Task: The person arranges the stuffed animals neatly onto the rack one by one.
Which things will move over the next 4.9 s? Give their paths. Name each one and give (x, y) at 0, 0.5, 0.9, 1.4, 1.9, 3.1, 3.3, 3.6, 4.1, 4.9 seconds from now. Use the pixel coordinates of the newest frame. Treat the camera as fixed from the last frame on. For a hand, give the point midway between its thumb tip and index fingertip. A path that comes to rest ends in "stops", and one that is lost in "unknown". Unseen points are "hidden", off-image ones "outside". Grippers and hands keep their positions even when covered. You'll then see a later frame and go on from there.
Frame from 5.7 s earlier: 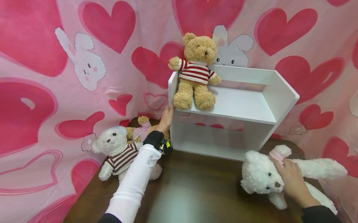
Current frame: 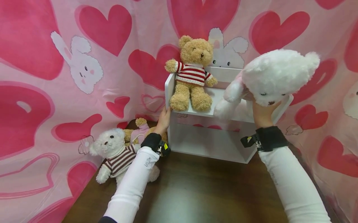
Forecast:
white teddy bear in pink shirt: (256, 87) (250, 88) (247, 86) (245, 84) (243, 80) stops

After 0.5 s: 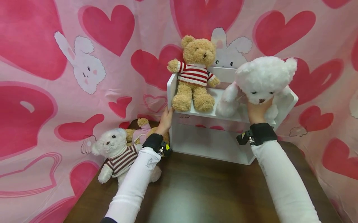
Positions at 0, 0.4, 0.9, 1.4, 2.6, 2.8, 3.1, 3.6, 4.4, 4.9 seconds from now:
white teddy bear in pink shirt: (253, 89) (251, 87) (248, 84) (246, 81) stops

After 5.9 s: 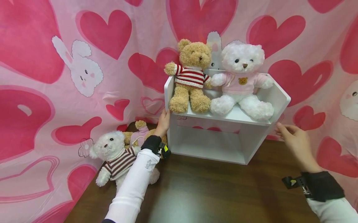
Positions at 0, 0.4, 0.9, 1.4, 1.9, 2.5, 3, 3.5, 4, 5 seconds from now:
left hand: (169, 105) (169, 106) (169, 106) (169, 105) (168, 105) (168, 106) (169, 107) (170, 112) (166, 123) (143, 132)
right hand: (282, 126) (281, 124) (277, 122) (270, 119) stops

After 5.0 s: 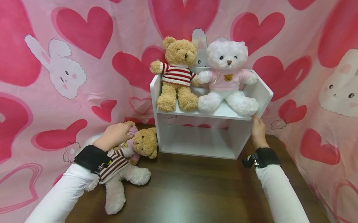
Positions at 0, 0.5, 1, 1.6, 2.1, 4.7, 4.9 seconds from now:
left hand: (131, 133) (122, 134) (111, 137) (95, 149) (88, 159) (102, 165) (102, 165)

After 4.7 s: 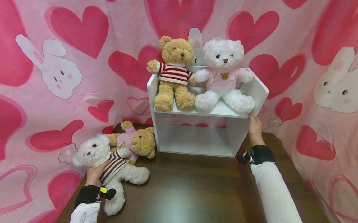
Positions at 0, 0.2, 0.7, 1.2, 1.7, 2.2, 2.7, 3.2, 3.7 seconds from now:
white teddy bear in brown striped sweater: (111, 165) (111, 165) (112, 164) (113, 158) (121, 155) (129, 158) (140, 160) (151, 159) (162, 154)
left hand: (99, 165) (99, 166) (99, 162) (97, 154) (107, 151) (119, 151) (133, 149) (145, 149) (154, 145)

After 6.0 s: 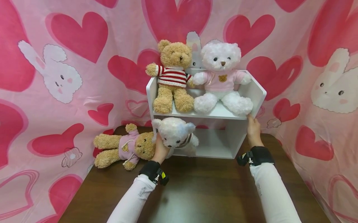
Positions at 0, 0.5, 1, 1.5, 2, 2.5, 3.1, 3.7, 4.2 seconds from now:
white teddy bear in brown striped sweater: (179, 139) (180, 136) (181, 134) (181, 132) stops
left hand: (169, 128) (175, 132) (174, 130) (174, 125) (173, 124) (173, 126) (180, 131) (182, 140) (179, 148)

